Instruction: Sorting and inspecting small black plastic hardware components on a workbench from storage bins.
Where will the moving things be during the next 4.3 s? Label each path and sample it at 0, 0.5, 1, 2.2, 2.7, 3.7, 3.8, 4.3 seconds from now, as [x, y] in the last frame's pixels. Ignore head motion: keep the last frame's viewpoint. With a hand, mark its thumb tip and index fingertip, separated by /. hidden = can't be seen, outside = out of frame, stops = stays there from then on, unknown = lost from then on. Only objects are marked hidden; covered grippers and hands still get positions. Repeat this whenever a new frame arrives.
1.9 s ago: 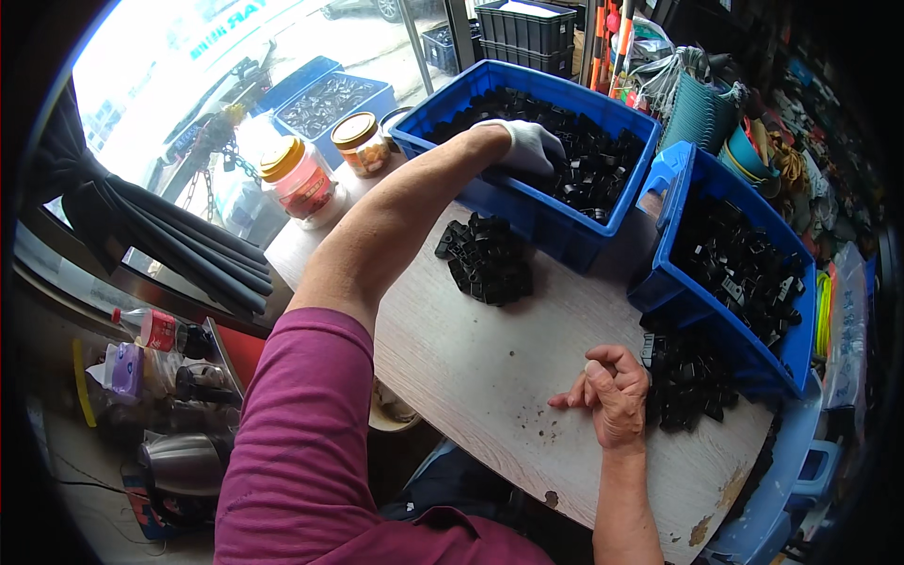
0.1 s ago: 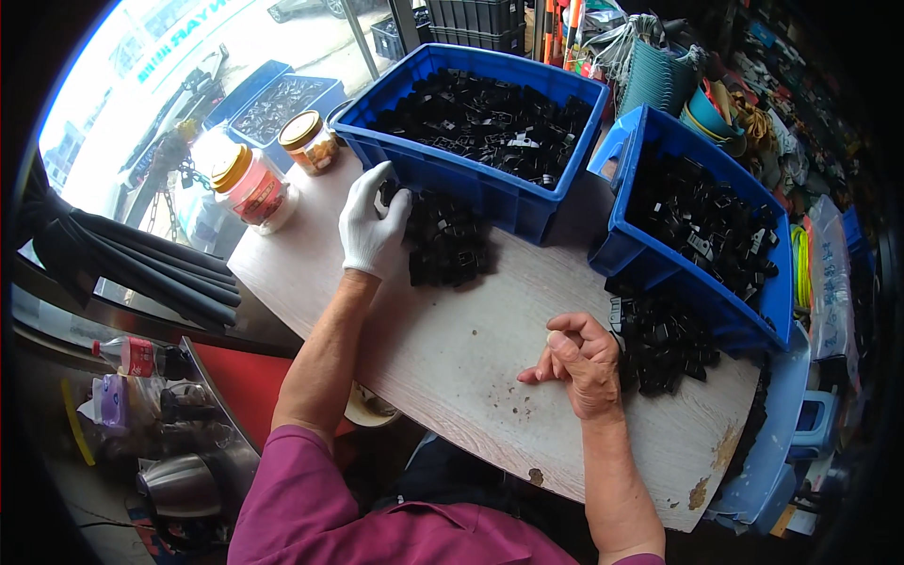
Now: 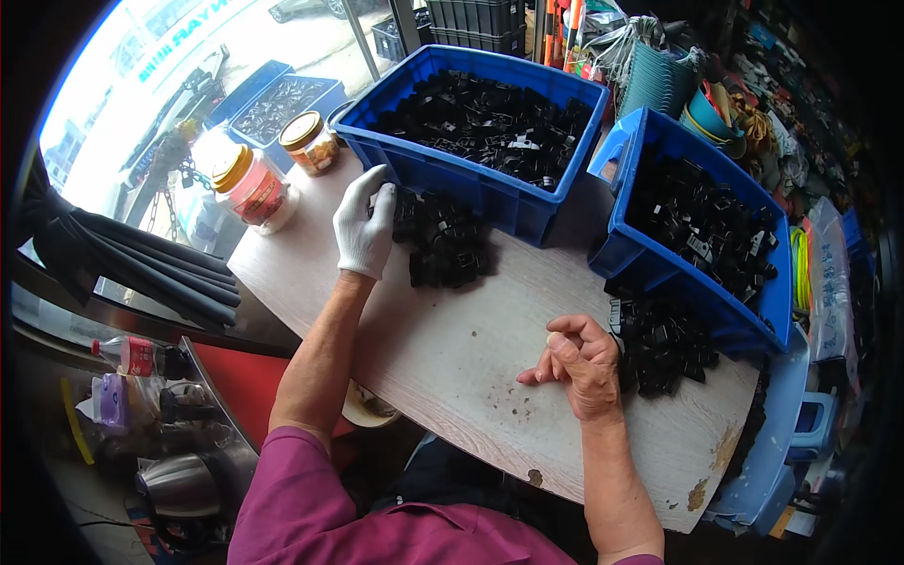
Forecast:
handful of black plastic parts: hidden hidden [530, 150] [488, 83] [382, 191] hidden hidden hidden
left hand: [390, 187]/[384, 168] [505, 148]/[507, 102] [525, 176]/[531, 138] [501, 106]/[500, 80] [400, 198]/[390, 175] [412, 166]/[418, 152] [448, 124]/[444, 96] [495, 117]/[479, 75]

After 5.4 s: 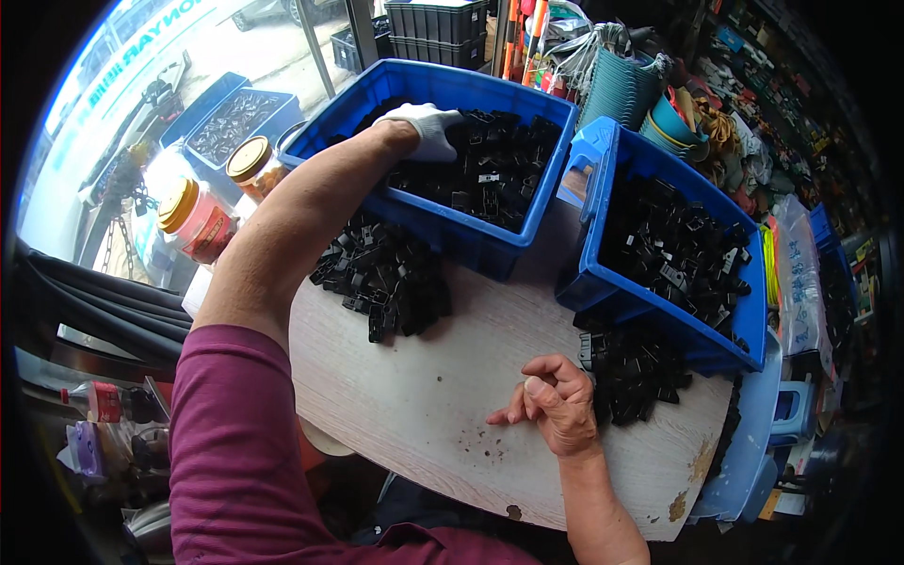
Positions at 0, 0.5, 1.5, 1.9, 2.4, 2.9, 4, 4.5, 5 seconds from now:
handful of black plastic parts: hidden hidden [455, 140] [452, 142] [449, 138] [437, 99] [353, 229] [350, 237] hidden
left hand: [452, 154]/[461, 117] [441, 151]/[453, 122] [445, 160]/[457, 127] [444, 166]/[454, 132] [443, 158]/[447, 128] [446, 118]/[444, 102] [369, 229]/[356, 203] [361, 221]/[357, 209] [343, 235]/[364, 209]

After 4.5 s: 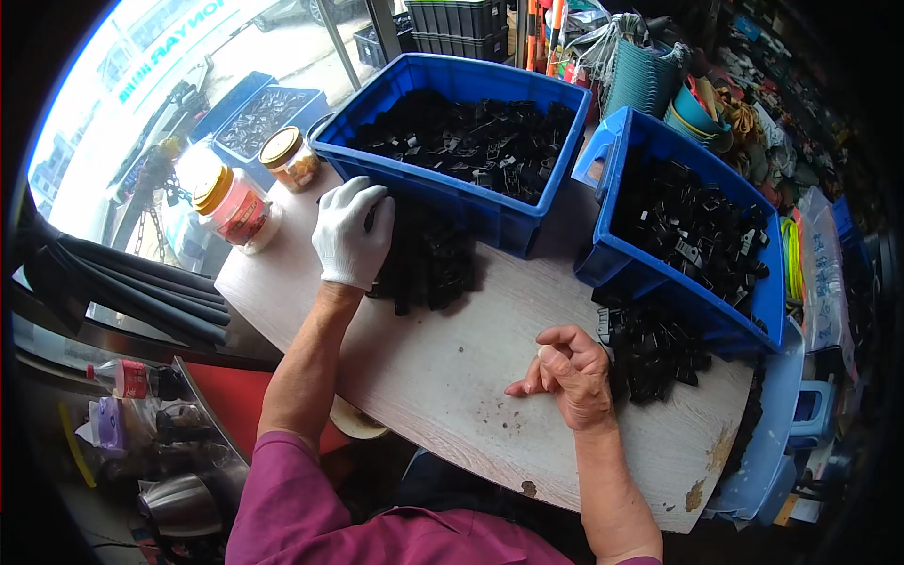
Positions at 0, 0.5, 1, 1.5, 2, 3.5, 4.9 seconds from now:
handful of black plastic parts: hidden hidden hidden hidden [446, 138] [369, 210] hidden
left hand: [387, 201]/[383, 190] [370, 214]/[390, 189] [399, 147]/[391, 122] [456, 165]/[435, 128] [437, 153]/[436, 140] [385, 205]/[374, 177] [461, 333]/[458, 274]

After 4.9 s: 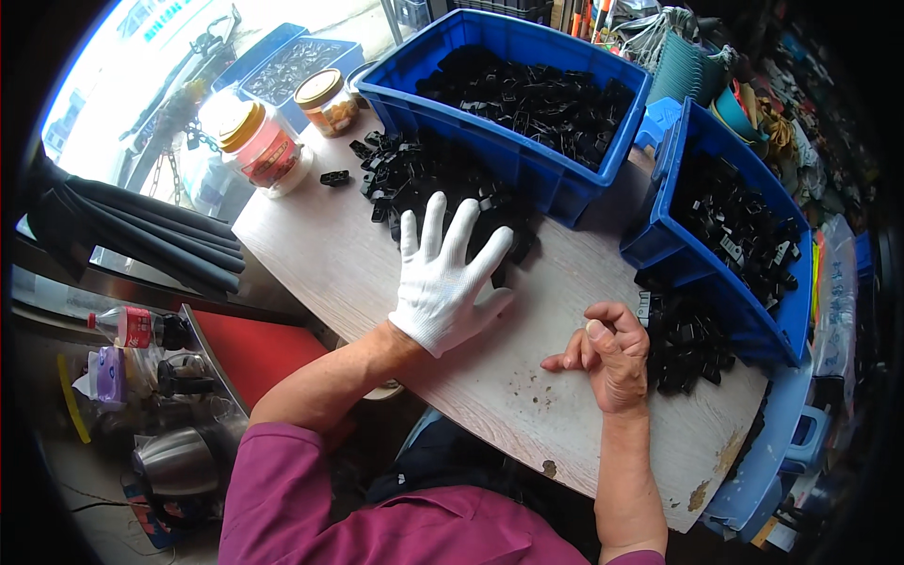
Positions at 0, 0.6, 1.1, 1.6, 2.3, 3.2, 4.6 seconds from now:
handful of black plastic parts: hidden hidden hidden [538, 113] [526, 62] [458, 180] hidden
left hand: [499, 300]/[505, 236] [532, 138]/[524, 87] [511, 137]/[529, 105] [516, 132]/[538, 110] [524, 77]/[527, 63] [466, 183]/[469, 145] [597, 155]/[578, 109]

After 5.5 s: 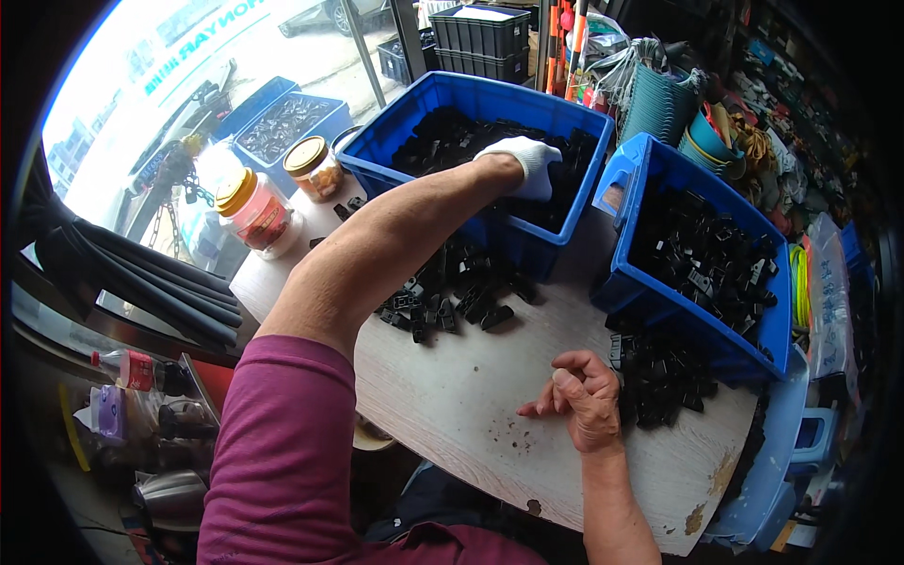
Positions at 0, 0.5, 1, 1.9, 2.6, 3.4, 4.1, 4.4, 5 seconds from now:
handful of black plastic parts: [557, 174] [535, 119] [408, 149] [432, 247] hidden hidden hidden hidden hidden
left hand: [540, 191]/[555, 162] [540, 147]/[540, 116] [434, 156]/[420, 118] [446, 239]/[443, 217] [579, 185]/[588, 141] [559, 209]/[564, 160] [532, 187]/[541, 170] stops

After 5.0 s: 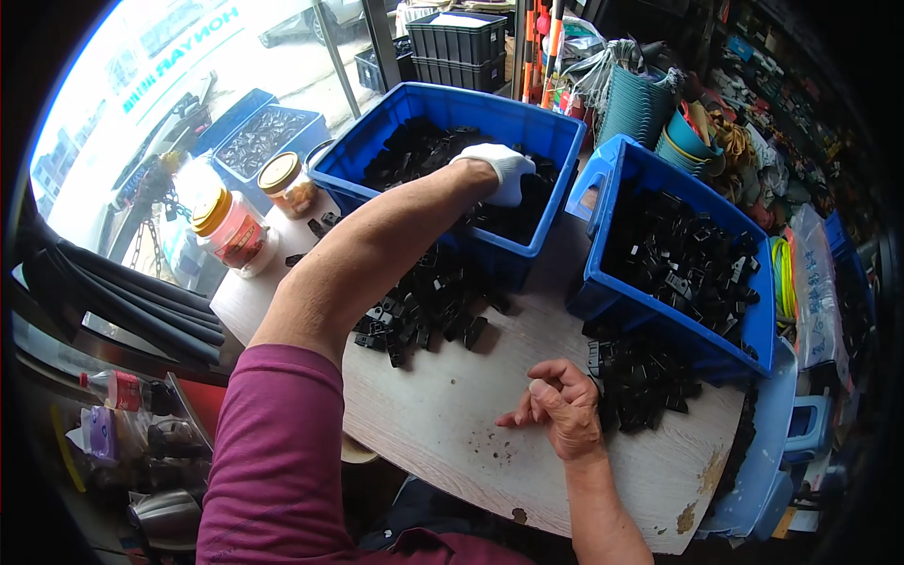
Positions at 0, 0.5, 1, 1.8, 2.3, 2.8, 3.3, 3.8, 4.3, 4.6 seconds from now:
handful of black plastic parts: [530, 184] [529, 183] [516, 150] [383, 231] [385, 251] hidden hidden hidden hidden hidden
left hand: [508, 196]/[523, 176] [512, 197]/[527, 176] [513, 170]/[523, 156] [395, 232]/[395, 205] [402, 234]/[397, 215] [431, 260]/[437, 249] [413, 326]/[443, 312] [358, 338]/[370, 322] [346, 341]/[356, 310] [356, 387]/[351, 366]

